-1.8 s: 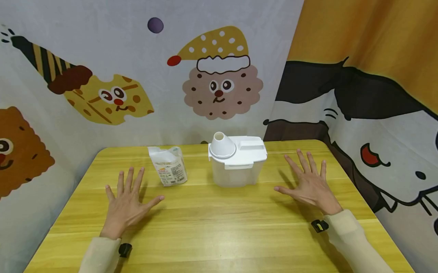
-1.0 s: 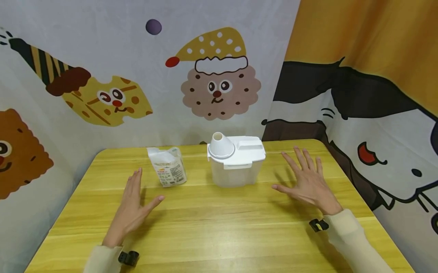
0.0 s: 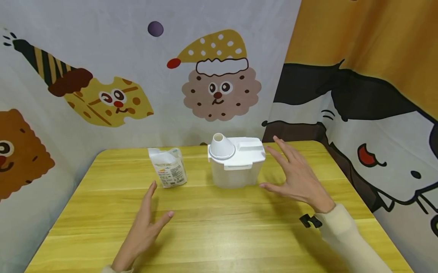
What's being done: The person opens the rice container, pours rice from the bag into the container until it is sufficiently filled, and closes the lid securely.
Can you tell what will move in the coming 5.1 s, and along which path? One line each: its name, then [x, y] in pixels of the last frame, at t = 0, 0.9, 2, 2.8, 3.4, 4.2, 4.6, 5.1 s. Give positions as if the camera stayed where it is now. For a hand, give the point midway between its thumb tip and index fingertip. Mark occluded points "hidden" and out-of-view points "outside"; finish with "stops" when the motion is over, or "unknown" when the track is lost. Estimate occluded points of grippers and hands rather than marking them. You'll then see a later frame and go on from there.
left hand: [164, 196] [191, 190] [206, 174] [214, 166] [220, 166] stops
right hand: [265, 168] [253, 172] [244, 168] [236, 169] stops

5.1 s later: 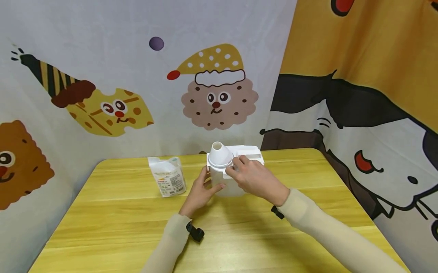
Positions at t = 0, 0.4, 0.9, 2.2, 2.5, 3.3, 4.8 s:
right hand: [235, 172] [233, 173] [235, 173] [239, 178] [237, 177] [246, 159] [252, 160]

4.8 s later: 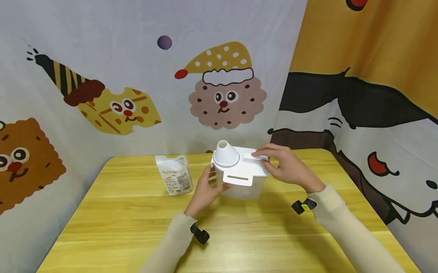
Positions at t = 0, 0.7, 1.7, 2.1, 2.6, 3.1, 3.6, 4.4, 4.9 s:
right hand: [259, 160] [257, 165] [252, 172] [253, 173] [249, 175] [245, 177] [248, 178] [242, 178] [241, 180]

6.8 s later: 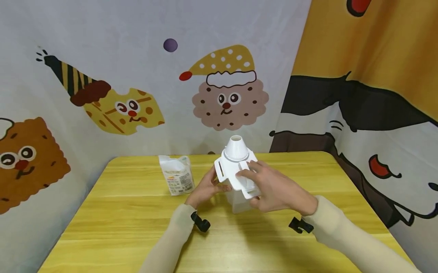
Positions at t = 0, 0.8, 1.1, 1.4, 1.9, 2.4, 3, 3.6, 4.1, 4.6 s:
left hand: [230, 172] [229, 173] [228, 177] [232, 183] [233, 182] [230, 183] [229, 185] [230, 186] [227, 182] [222, 179]
right hand: [245, 188] [247, 176] [247, 174] [248, 175] [248, 176] [244, 180] [245, 182] [249, 187] [243, 184] [237, 181]

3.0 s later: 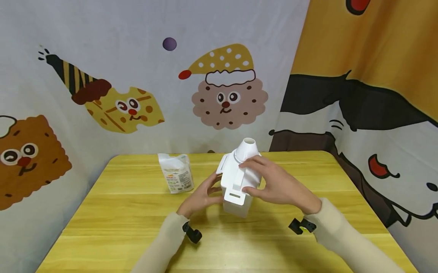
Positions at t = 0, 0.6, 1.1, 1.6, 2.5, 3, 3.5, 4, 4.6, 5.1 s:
left hand: [228, 183] [228, 185] [225, 181] [221, 178] [219, 181] [216, 174] [217, 172] [219, 177] [223, 178] [223, 179]
right hand: [243, 181] [246, 185] [240, 182] [235, 179] [240, 185] [232, 182] [233, 183] [238, 185] [241, 179] [241, 180]

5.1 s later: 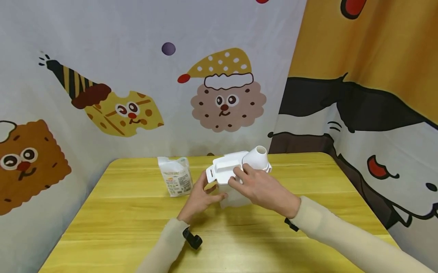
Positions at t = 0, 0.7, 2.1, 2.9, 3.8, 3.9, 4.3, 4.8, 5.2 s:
right hand: [241, 182] [240, 182] [243, 189] [254, 161] [259, 161] [259, 162] stops

